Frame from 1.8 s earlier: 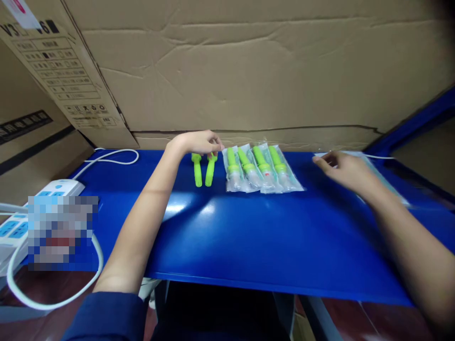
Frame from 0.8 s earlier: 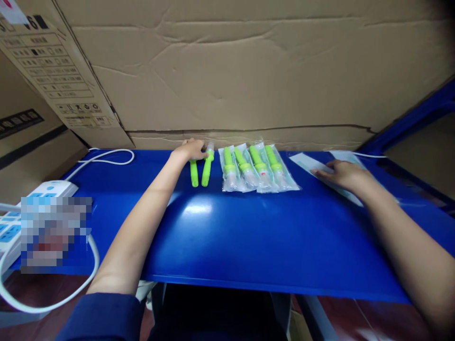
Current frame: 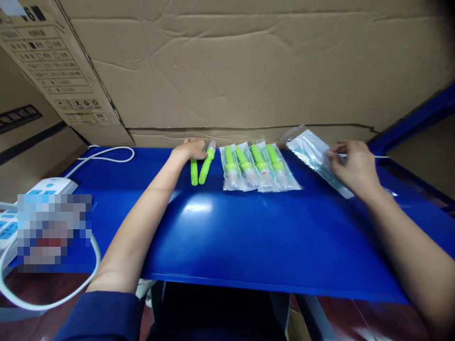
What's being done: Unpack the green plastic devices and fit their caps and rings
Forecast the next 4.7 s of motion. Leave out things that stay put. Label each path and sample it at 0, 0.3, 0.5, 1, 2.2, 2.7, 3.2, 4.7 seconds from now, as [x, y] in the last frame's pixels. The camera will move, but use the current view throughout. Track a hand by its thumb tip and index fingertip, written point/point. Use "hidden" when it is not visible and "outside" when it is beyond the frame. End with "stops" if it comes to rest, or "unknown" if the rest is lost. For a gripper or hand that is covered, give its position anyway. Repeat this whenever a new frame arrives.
green plastic device with clear cap: [207, 163] [206, 163] [206, 161] [205, 155] [219, 130] [230, 141] [249, 144] [275, 124]
clear plastic bag with paper insert: [318, 160] [316, 161] [316, 159] [312, 153] [245, 162] [234, 166] [234, 164] [213, 179]
left hand: [206, 156]/[202, 158] [206, 156]/[202, 160] [206, 156]/[203, 158] [206, 147]/[204, 149] [216, 117]/[219, 123] [229, 132]/[227, 139] [246, 126]/[244, 143] [231, 156]/[223, 141]
right hand: [330, 154]/[328, 153] [324, 155]/[321, 151] [328, 154]/[324, 147] [323, 152]/[318, 149] [252, 147]/[260, 128] [250, 110]/[260, 95] [263, 111]/[266, 117] [289, 95]/[299, 100]

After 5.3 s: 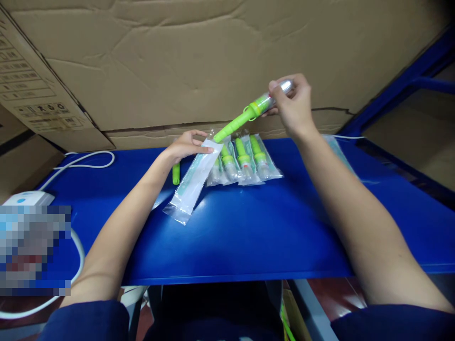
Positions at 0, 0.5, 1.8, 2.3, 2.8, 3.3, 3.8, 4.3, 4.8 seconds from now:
green plastic device with clear cap: [252, 112] [256, 111] [218, 142] [217, 143] [221, 142] [216, 142] [203, 154] [197, 165] [194, 168]
left hand: [215, 153]/[209, 137] [216, 154]/[211, 138] [222, 155]/[219, 137] [223, 149]/[216, 131] [220, 145]/[214, 128] [222, 146]/[217, 125] [225, 136]/[215, 121] [219, 134]/[210, 121] [216, 140]/[212, 123]
right hand: [268, 80]/[271, 76] [269, 81]/[283, 84] [225, 124]/[230, 116] [230, 129]/[231, 119] [235, 127]/[237, 117] [223, 123]/[231, 118] [216, 120]/[222, 119] [215, 126]/[220, 114] [215, 120]/[217, 133]

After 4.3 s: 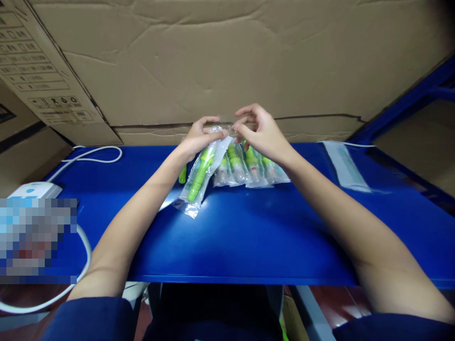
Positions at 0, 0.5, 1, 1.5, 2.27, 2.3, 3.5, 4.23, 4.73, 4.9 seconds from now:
green plastic device with clear cap: [205, 165] [203, 168] [203, 167] [204, 172] [211, 180] [211, 180] [215, 179] [218, 182] [217, 177] [213, 172]
clear plastic bag with paper insert: [203, 171] [201, 174] [201, 175] [201, 180] [209, 187] [209, 187] [212, 187] [216, 189] [215, 183] [212, 177]
left hand: [229, 134]/[221, 121] [226, 140]/[223, 123] [232, 147]/[229, 124] [239, 165]/[241, 128] [229, 135]/[233, 134] [230, 133]/[232, 134] [239, 141]/[222, 160] [240, 142]/[220, 157] [237, 133]/[219, 150] [231, 127]/[214, 145]
right hand: [227, 126]/[233, 115] [228, 120]/[228, 134] [222, 131]/[224, 152] [224, 154]/[229, 163] [234, 157]/[240, 162] [233, 157]/[239, 161] [232, 155]/[240, 168] [233, 156]/[242, 166] [232, 147]/[242, 159] [228, 139]/[232, 157]

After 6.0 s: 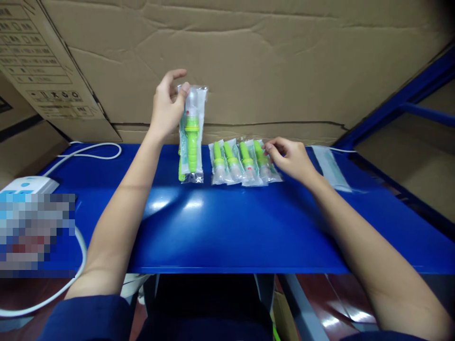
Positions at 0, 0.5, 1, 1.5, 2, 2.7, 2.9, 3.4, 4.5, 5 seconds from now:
green plastic device with clear cap: [192, 131] [204, 167] [224, 171] [221, 170] [226, 189] [217, 197] [206, 189] [192, 175] [200, 169] [201, 168]
green plastic device with clear cap: [181, 170] [181, 170] [181, 170] [181, 170] [181, 170] [183, 158] [179, 158] stops
clear plastic bag with paper insert: [192, 134] [201, 170] [222, 171] [220, 170] [223, 189] [214, 192] [205, 184] [194, 171] [200, 167] [201, 166]
left hand: [191, 83]/[187, 72] [233, 140]/[237, 140] [264, 198]/[256, 203] [249, 199]/[242, 204] [214, 173]/[224, 169] [193, 160]/[197, 150] [185, 160]/[189, 156] [184, 161]/[188, 162] [200, 177]/[191, 181] [196, 163]/[187, 169]
right hand: [264, 146]/[265, 152] [260, 152]/[261, 158] [259, 154]/[259, 159] [249, 164]/[245, 166] [220, 208]/[222, 190] [209, 211]/[201, 196] [210, 201]/[203, 188] [194, 189]/[201, 179] [202, 184]/[207, 181] [259, 133]/[258, 127]

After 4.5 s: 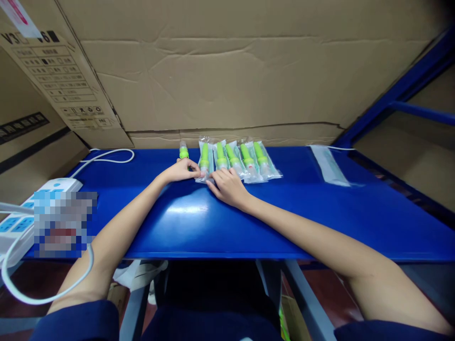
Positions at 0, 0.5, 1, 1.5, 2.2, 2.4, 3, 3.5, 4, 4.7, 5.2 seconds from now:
green plastic device with clear cap: [205, 161] [205, 160] [214, 157] stops
green plastic device with clear cap: [184, 156] [184, 156] [185, 159] [181, 162] [180, 153] [178, 148] [234, 168] [235, 171] [243, 156] [255, 150] [246, 158]
clear plastic bag with paper insert: [328, 165] [328, 165] [323, 161] [284, 162] [219, 165] [218, 173] [227, 164] [223, 169] [217, 174] [209, 165] [188, 158]
left hand: [205, 175]/[197, 179] [201, 163]/[193, 169] [186, 155]/[186, 151] [188, 165]/[185, 165] [182, 151]/[184, 151] [183, 149]/[184, 145] [220, 183]/[224, 169] [218, 177]/[219, 166] [206, 162]/[197, 156] [183, 169]/[177, 175] [162, 151]/[160, 148]
right hand: [207, 182]/[211, 180] [256, 135]/[256, 129] [308, 155]/[325, 149] unknown

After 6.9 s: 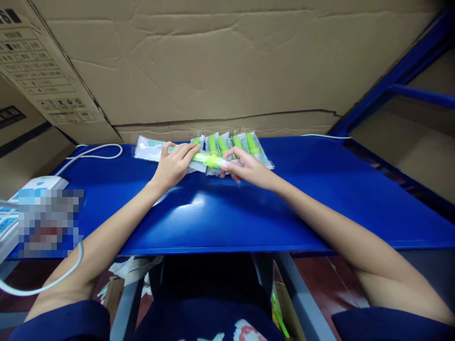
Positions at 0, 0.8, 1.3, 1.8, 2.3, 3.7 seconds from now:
green plastic device with clear cap: [203, 158] [197, 157] [190, 164] [180, 170] [180, 167] [192, 164]
clear plastic bag with paper insert: [169, 153] [177, 164] [185, 166] [184, 170] [182, 167] [194, 165]
left hand: [189, 158]/[201, 147] [189, 162]/[199, 150] [196, 167]/[205, 152] [206, 168]/[214, 157] [199, 165]/[210, 150] [209, 172]/[221, 166]

